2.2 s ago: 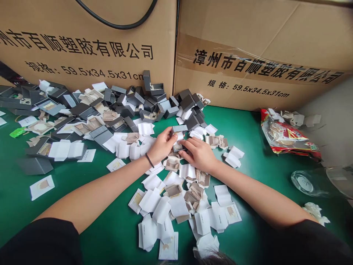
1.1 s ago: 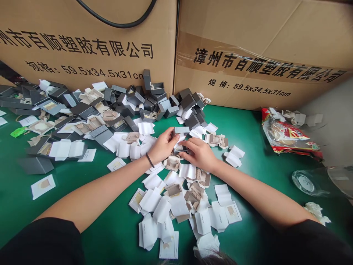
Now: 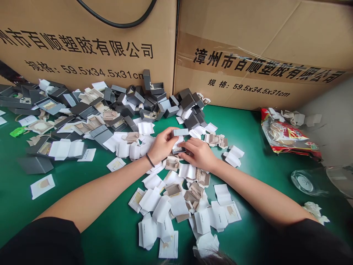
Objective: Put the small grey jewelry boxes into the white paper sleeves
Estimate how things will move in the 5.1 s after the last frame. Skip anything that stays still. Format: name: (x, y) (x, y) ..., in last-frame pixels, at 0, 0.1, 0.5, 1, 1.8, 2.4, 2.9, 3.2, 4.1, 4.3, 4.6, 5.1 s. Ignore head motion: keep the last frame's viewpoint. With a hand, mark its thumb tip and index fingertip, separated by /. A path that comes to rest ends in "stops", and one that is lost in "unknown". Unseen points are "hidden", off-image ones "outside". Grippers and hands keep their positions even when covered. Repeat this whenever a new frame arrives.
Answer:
small grey jewelry box: (179, 140) (179, 140) (179, 141) (173, 139) (166, 132) (166, 132) (175, 143) (167, 132) (163, 127) stops
heap of white paper sleeves: (183, 202) (183, 202) (183, 202) (183, 202) (183, 202) (183, 202) (183, 202) (183, 202) (177, 205) (182, 180) (188, 172) (194, 164)
flat white card with yellow patch: (137, 200) (137, 200) (137, 200) (137, 200) (137, 200) (137, 200) (137, 200) (137, 200) (137, 200) (132, 192) (134, 188) (134, 188)
left hand: (179, 137)/(180, 132) (179, 136)/(180, 133) (179, 136)/(180, 134) (175, 131)/(177, 130) (166, 129)/(173, 128) (167, 128)/(174, 127) (177, 135)/(184, 137) (167, 128)/(174, 128) (162, 123)/(168, 123) (163, 123)/(168, 123) (163, 124)/(170, 123) (164, 125)/(171, 124)
right hand: (180, 154)/(180, 148) (180, 155)/(180, 146) (179, 154)/(180, 138) (183, 152)/(181, 139) (187, 143)/(188, 138) (186, 145)/(188, 145) (202, 128)/(199, 138) (178, 180)/(172, 165) outside/(151, 260) (175, 222)/(162, 204) (206, 232)/(192, 212) (201, 183)/(197, 177)

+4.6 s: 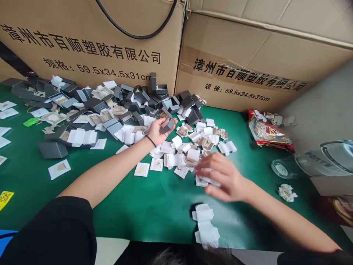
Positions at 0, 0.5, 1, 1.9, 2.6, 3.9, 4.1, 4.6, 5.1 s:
small grey jewelry box: (167, 122) (167, 124) (170, 125) (178, 130) (179, 131) (186, 135) stops
folded white paper sleeve: hidden hidden hidden (192, 124) (191, 125) (186, 133) (186, 133) (186, 134) (185, 136)
heap of white paper sleeves: (189, 156) (193, 154) (195, 154) (195, 151) stops
left hand: (166, 119)/(173, 118) (167, 120)/(174, 119) (171, 121)/(177, 122) (181, 137)/(181, 126) (180, 128)/(185, 125) (182, 132)/(186, 129) (183, 133)/(187, 129) (184, 134)/(187, 130) (184, 129)/(186, 130)
right hand: (204, 195)/(193, 181) (199, 167)/(196, 163) (183, 173)/(181, 170) (196, 123)/(195, 116) (195, 126)/(195, 123) (193, 129)/(191, 129) (193, 129)/(192, 127) (193, 131)/(190, 127) (190, 132)/(190, 131)

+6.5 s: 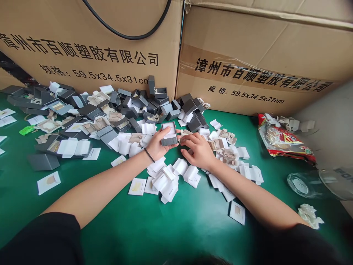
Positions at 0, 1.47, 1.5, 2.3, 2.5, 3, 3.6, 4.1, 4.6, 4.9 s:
small grey jewelry box: (169, 135) (176, 147) (176, 147) (173, 142) (173, 140) (170, 139) (168, 137) (176, 145) stops
folded white paper sleeve: hidden (192, 138) (192, 138) (194, 132) (191, 132) (189, 133) (183, 132) (188, 136) stops
left hand: (172, 128)/(177, 130) (183, 139)/(187, 137) (183, 138)/(187, 137) (177, 133)/(182, 134) (175, 132)/(181, 133) (171, 130)/(177, 130) (170, 128)/(175, 128) (181, 135)/(182, 136) stops
right hand: (184, 149)/(182, 144) (200, 135)/(200, 128) (200, 135)/(200, 127) (204, 131)/(206, 125) (200, 133)/(202, 125) (196, 135)/(198, 126) (188, 143)/(188, 127) (187, 143)/(187, 129) (187, 144)/(186, 131) (186, 145)/(185, 132)

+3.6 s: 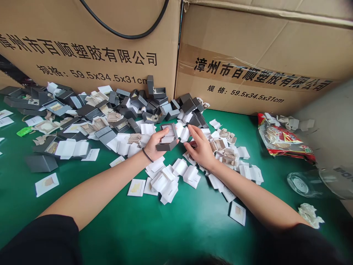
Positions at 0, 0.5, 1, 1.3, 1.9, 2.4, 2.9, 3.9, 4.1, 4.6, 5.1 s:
small grey jewelry box: (168, 138) (175, 145) (176, 145) (175, 145) (175, 139) (177, 137) (177, 138) (176, 136) (178, 135) stops
folded white paper sleeve: (183, 132) (187, 136) (187, 138) (187, 139) (190, 132) (191, 132) (193, 131) (186, 137) stops
left hand: (169, 128)/(174, 128) (180, 135)/(182, 137) (180, 136)/(183, 137) (181, 136)/(184, 139) (178, 130)/(179, 131) (180, 138)/(179, 129) (180, 144)/(178, 126) (180, 142)/(177, 131) (179, 141)/(179, 130) (182, 137)/(179, 125) (182, 138)/(178, 125)
right hand: (187, 143)/(187, 127) (187, 143)/(187, 129) (187, 144)/(186, 131) (185, 146)/(184, 132) (191, 140)/(192, 129) (190, 140)/(193, 127) (191, 139)/(195, 126) (184, 146)/(186, 132) stops

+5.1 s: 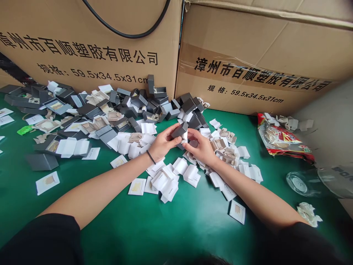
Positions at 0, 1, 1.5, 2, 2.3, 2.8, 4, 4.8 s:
left hand: (182, 137)/(178, 124) (181, 136)/(177, 123) (180, 134)/(176, 123) (179, 133)/(176, 124) (179, 132)/(178, 125) (180, 133)/(178, 125) (184, 139)/(180, 127) (183, 139)/(185, 130)
right hand: (184, 145)/(185, 131) (185, 144)/(184, 138) (185, 143)/(182, 142) (183, 147)/(183, 142) (182, 147)/(182, 140) (183, 146)/(181, 140) (185, 144)/(186, 138) (184, 147)/(183, 142)

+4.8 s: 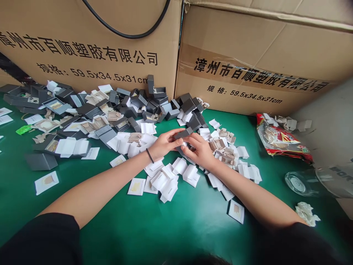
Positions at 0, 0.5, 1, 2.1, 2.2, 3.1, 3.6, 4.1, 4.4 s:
left hand: (183, 139)/(184, 130) (186, 142)/(185, 131) (185, 141)/(184, 131) (184, 137)/(180, 128) (182, 134)/(179, 127) (183, 142)/(184, 130) (184, 139)/(184, 138) (184, 142)/(183, 144) (186, 144)/(185, 141)
right hand: (183, 146)/(182, 142) (186, 144)/(184, 145) (185, 145)/(181, 146) (184, 145)/(181, 145) (184, 147)/(179, 141) (186, 138)/(187, 139) (187, 137)/(187, 141) (186, 139)/(187, 139) (187, 138)/(189, 138)

